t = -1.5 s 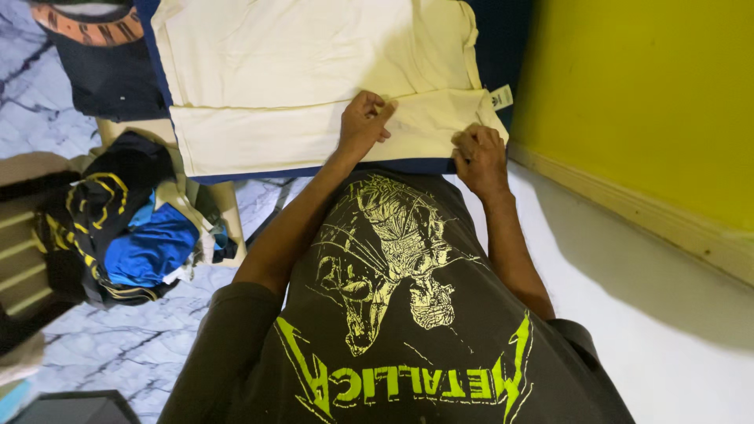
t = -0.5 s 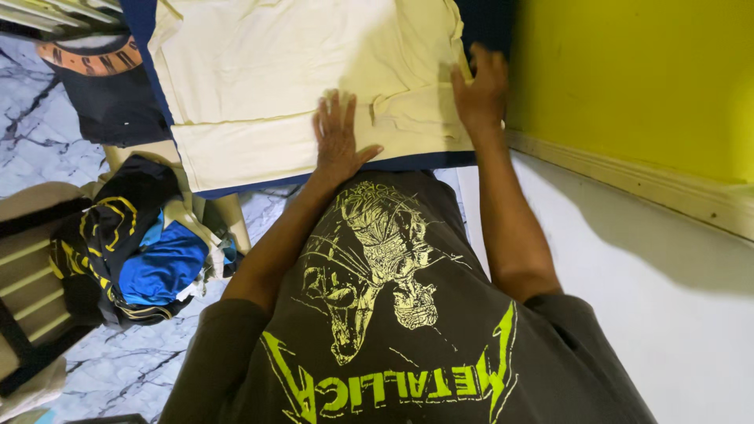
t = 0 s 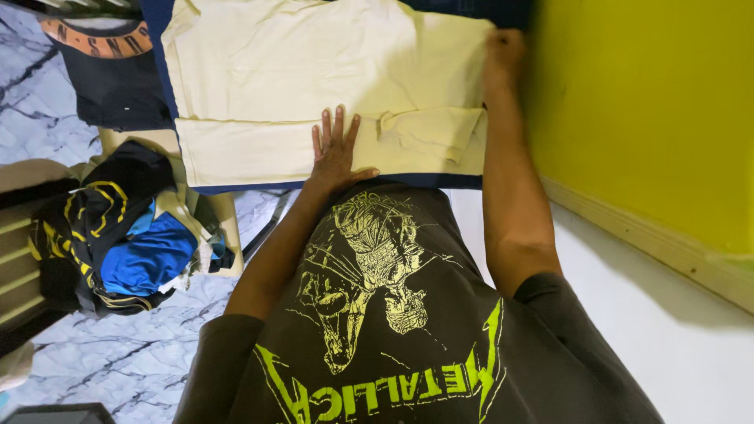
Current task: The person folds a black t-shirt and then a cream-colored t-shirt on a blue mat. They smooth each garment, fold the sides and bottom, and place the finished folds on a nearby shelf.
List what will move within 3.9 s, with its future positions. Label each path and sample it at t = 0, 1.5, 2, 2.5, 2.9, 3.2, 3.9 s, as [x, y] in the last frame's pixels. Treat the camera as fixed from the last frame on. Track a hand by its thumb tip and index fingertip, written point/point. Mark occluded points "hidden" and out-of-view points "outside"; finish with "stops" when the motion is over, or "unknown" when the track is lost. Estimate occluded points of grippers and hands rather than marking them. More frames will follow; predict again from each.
left hand: [378, 176]/[354, 116] [383, 175]/[363, 119] [384, 177]/[365, 120] [384, 178]/[366, 120] [384, 176]/[366, 119] [383, 175]/[364, 118] [372, 158]/[352, 110]
right hand: [486, 33]/[492, 38] outside outside [429, 5]/outside [432, 4]/outside outside outside

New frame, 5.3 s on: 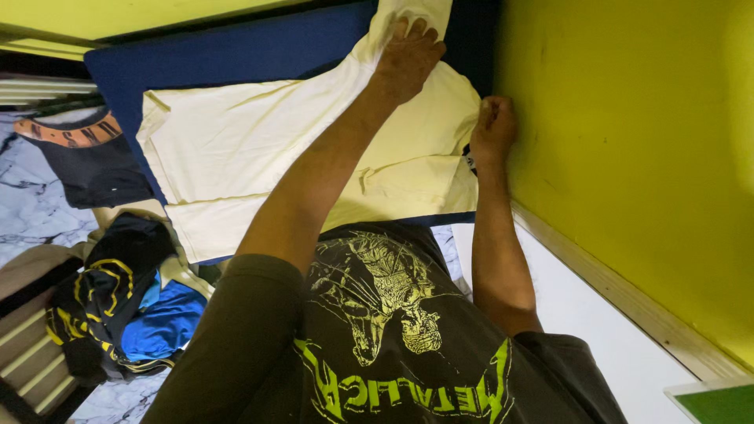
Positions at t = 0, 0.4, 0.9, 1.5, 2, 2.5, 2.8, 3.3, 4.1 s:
cream-colored t-shirt: [320, 147] [317, 147] [318, 146] [316, 159] [323, 160] [321, 177] [330, 189] [338, 185] [345, 191]
left hand: [420, 68]/[437, 51] [419, 73]/[440, 58] [433, 67]/[439, 43] [213, 122]/[158, 83] [156, 107]/[147, 96] [139, 146]/[146, 144] [197, 183]/[178, 181] [200, 180]/[168, 176] [207, 201]/[172, 196]
right hand: [487, 101]/[487, 102] [457, 93]/[473, 63] [471, 92]/[482, 70] [416, 22]/[423, 12] [472, 25]/[478, 18] [479, 112]/[487, 110] [469, 195]/[466, 195] [445, 189]/[443, 183] [429, 232]/[442, 214]

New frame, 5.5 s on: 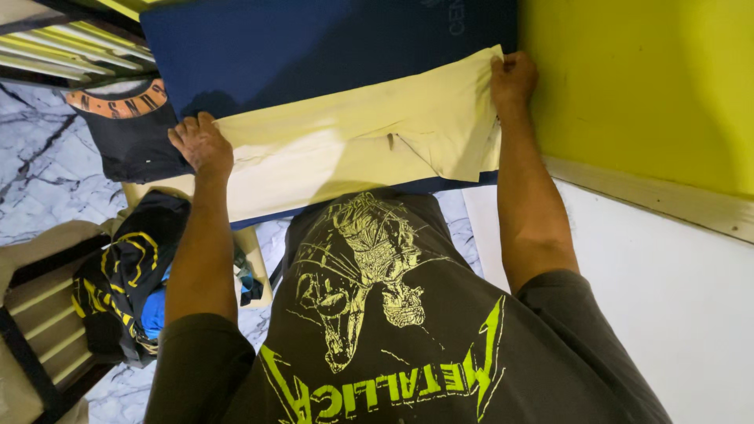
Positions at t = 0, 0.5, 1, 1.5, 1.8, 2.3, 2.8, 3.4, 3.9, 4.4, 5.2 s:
cream-colored t-shirt: [359, 139] [365, 136] [356, 134] [366, 123] [362, 122] [356, 128] [366, 124] [358, 136] [340, 137] [334, 142] [328, 138]
left hand: [216, 126]/[208, 119] [273, 121]/[259, 102] [414, 114]/[423, 92] [456, 116]/[453, 97] [447, 101]/[445, 94] [450, 112]/[449, 110] [462, 53]/[467, 31] [411, 131]/[432, 104] [413, 158]/[416, 145] [393, 130]/[384, 135] [377, 110]/[364, 101]
right hand: [496, 60]/[505, 63] [493, 122]/[505, 122] [464, 149]/[471, 149] [487, 127]/[489, 113] [473, 105]/[481, 97] [471, 109]/[486, 108] [451, 140]/[462, 136] [435, 147]/[446, 146] [452, 148]/[440, 120] [453, 102]/[455, 103] [444, 91]/[454, 94]

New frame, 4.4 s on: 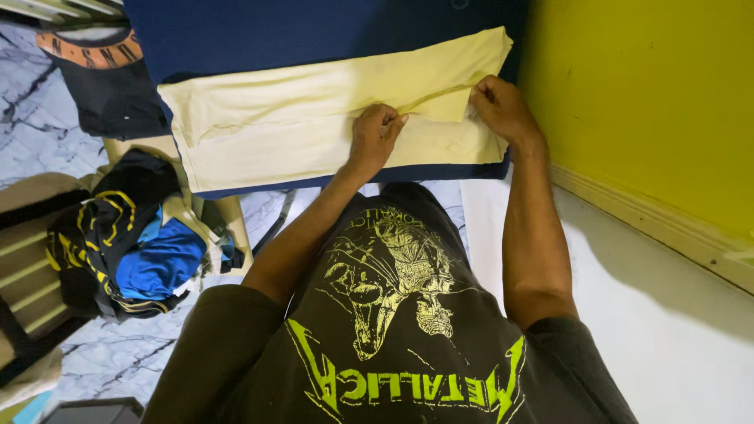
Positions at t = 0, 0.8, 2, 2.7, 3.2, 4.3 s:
cream-colored t-shirt: [342, 118] [331, 112] [289, 116] [272, 101] stops
left hand: [405, 117]/[395, 120] [391, 92]/[380, 80] [247, 117]/[245, 108] [282, 101]/[224, 67] [289, 104]/[225, 67] [255, 83]/[211, 55]
right hand: [472, 97]/[474, 99] [465, 84]/[474, 90] [364, 116]/[359, 106] [340, 91]/[401, 52] [298, 100]/[344, 59] [288, 99]/[299, 59]

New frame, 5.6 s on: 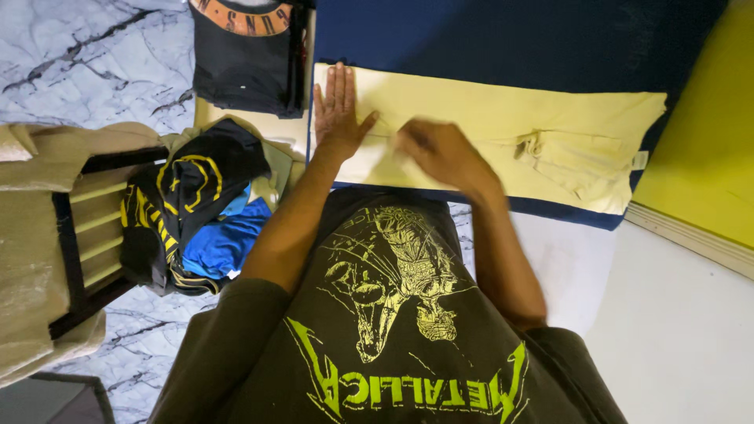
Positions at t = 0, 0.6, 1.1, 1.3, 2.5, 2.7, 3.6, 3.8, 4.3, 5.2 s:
left hand: [377, 114]/[346, 70] [408, 120]/[368, 77] [480, 130]/[489, 85] [475, 127]/[473, 85] [373, 112]/[354, 80] [327, 109]/[299, 81] [357, 101]/[336, 56] [360, 104]/[326, 54] [355, 109]/[347, 52] [364, 137]/[358, 89]
right hand: [398, 143]/[401, 143] outside [546, 109]/[567, 85] [537, 111]/[572, 84] [484, 112]/[523, 84] [495, 115]/[537, 88] [355, 104]/[375, 59] [356, 99]/[397, 52] [362, 106]/[397, 57] [410, 144]/[459, 132]

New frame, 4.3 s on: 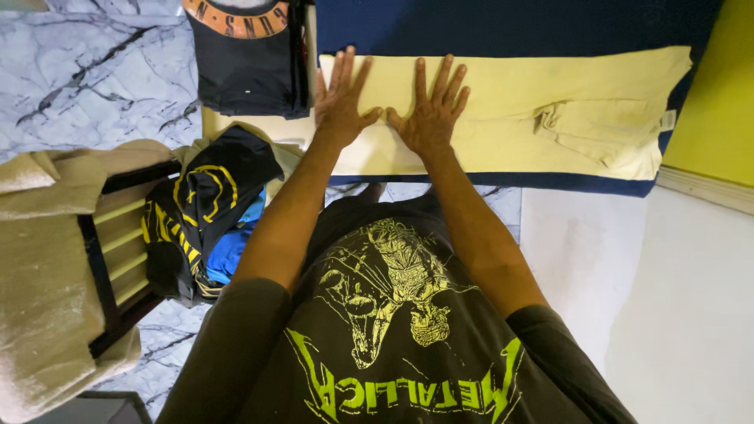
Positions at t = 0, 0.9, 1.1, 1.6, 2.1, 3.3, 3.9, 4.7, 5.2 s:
cream-colored t-shirt: [501, 115] [501, 115] [501, 115] [501, 115] [501, 115] [496, 134] [510, 135] [512, 134] [534, 136]
left hand: [379, 114]/[369, 57] [390, 142]/[382, 94] [390, 149]/[387, 109] [387, 146]/[381, 108] [346, 166]/[325, 158] [383, 174]/[374, 164] [366, 111]/[354, 107] [362, 107]/[359, 106] [398, 110]/[392, 84]
right hand: [387, 111]/[421, 58] [439, 146]/[491, 128] [419, 167]/[457, 134] [483, 161]/[529, 150] [419, 149]/[429, 124] [352, 136]/[370, 111] [362, 129]/[362, 107] [379, 138]/[376, 116] [422, 97]/[411, 74]

